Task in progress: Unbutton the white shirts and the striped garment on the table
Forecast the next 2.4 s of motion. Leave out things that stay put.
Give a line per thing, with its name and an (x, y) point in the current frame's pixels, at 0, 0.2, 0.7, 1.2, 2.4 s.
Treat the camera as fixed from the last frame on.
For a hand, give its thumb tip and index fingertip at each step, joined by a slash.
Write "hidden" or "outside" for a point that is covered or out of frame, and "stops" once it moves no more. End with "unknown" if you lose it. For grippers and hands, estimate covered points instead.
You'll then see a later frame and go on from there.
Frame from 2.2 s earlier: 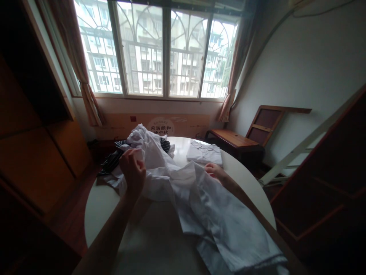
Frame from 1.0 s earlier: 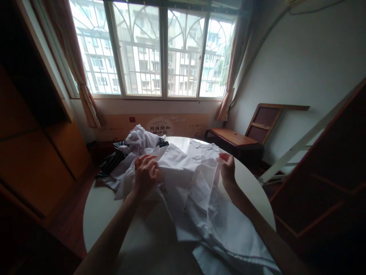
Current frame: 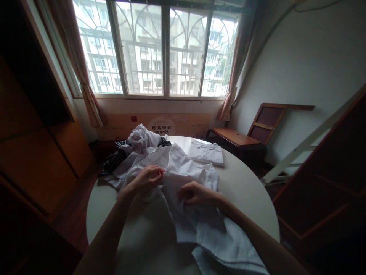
crumpled white shirt: (190, 208) (190, 208) (189, 194) (192, 198) (185, 196)
left hand: (162, 176)/(166, 176) (161, 179)/(164, 179) (149, 165)/(152, 169) (153, 170)/(156, 177) (150, 175)/(148, 190)
right hand: (185, 206)/(183, 203) (184, 196)/(186, 197) (225, 158)/(224, 159) (245, 157)/(244, 159) (208, 165)/(205, 164)

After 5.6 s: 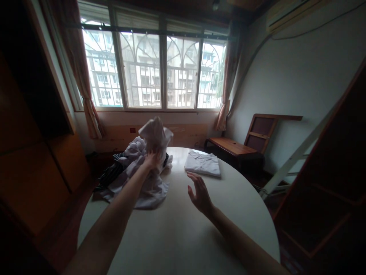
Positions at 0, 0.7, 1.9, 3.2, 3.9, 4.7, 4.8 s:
folded white shirt: (202, 163) (202, 163) (196, 172) (180, 203) stops
right hand: (191, 188)/(187, 176) (205, 178)/(204, 169) (205, 182)/(201, 181) (182, 184)/(182, 186) (184, 180)/(183, 182) (181, 181)/(181, 184) (181, 181)/(181, 184)

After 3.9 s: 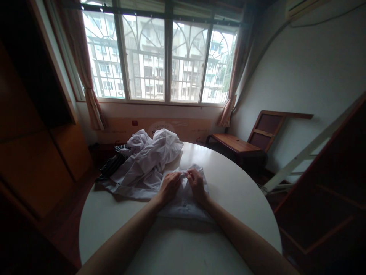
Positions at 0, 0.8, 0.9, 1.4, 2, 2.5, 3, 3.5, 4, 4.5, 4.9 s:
folded white shirt: (184, 196) (184, 198) (184, 198) (184, 198) (184, 198) (184, 197) (184, 198) (187, 197) (191, 195) stops
left hand: (179, 180)/(183, 178) (181, 178)/(180, 180) (180, 178)/(181, 179) (180, 179)/(182, 179) (179, 179)/(180, 178) (179, 180)/(182, 178) (176, 176)/(177, 173) (179, 184)/(185, 183) (185, 196)/(193, 195) (190, 198)/(188, 198) (190, 196)/(186, 199)
right hand: (188, 174)/(187, 177) (184, 176)/(184, 178) (184, 176)/(184, 178) (183, 176)/(183, 180) (184, 180)/(183, 180) (185, 179)/(183, 178) (189, 176)/(188, 175) (193, 171)/(195, 172) (199, 168)/(201, 170) stops

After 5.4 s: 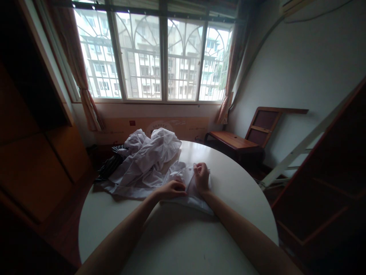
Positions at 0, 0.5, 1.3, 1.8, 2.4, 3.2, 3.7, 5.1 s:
folded white shirt: (189, 192) (190, 191) (188, 177) (188, 175) (188, 174) (187, 173) (195, 161) (201, 157)
left hand: (188, 195)/(181, 196) (190, 194)/(185, 194) (187, 186)/(187, 185) (188, 187)/(188, 186) (188, 186)/(190, 187) (187, 185)/(189, 184) (182, 180)/(180, 175) (150, 153)/(150, 164)
right hand: (195, 165)/(197, 168) (196, 165)/(198, 167) (187, 168)/(194, 173) (187, 187)/(191, 190) (190, 185)/(192, 187) (193, 181)/(196, 183) (221, 154)/(219, 159) unknown

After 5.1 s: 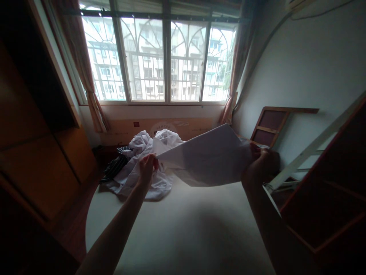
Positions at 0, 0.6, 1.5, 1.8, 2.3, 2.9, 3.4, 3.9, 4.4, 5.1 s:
folded white shirt: (206, 158) (185, 195) (189, 197) stops
left hand: (155, 154)/(154, 165) (155, 149)/(156, 150) (181, 185)/(184, 186) (175, 183)/(175, 187) (161, 195)/(159, 194) (160, 197)/(157, 198) (158, 191)/(156, 191) (158, 192)/(158, 192) (157, 194)/(156, 194) (156, 194)/(158, 193)

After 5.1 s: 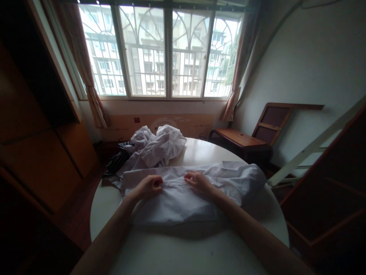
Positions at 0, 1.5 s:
right hand: (187, 179)/(185, 181) (184, 189)/(184, 188)

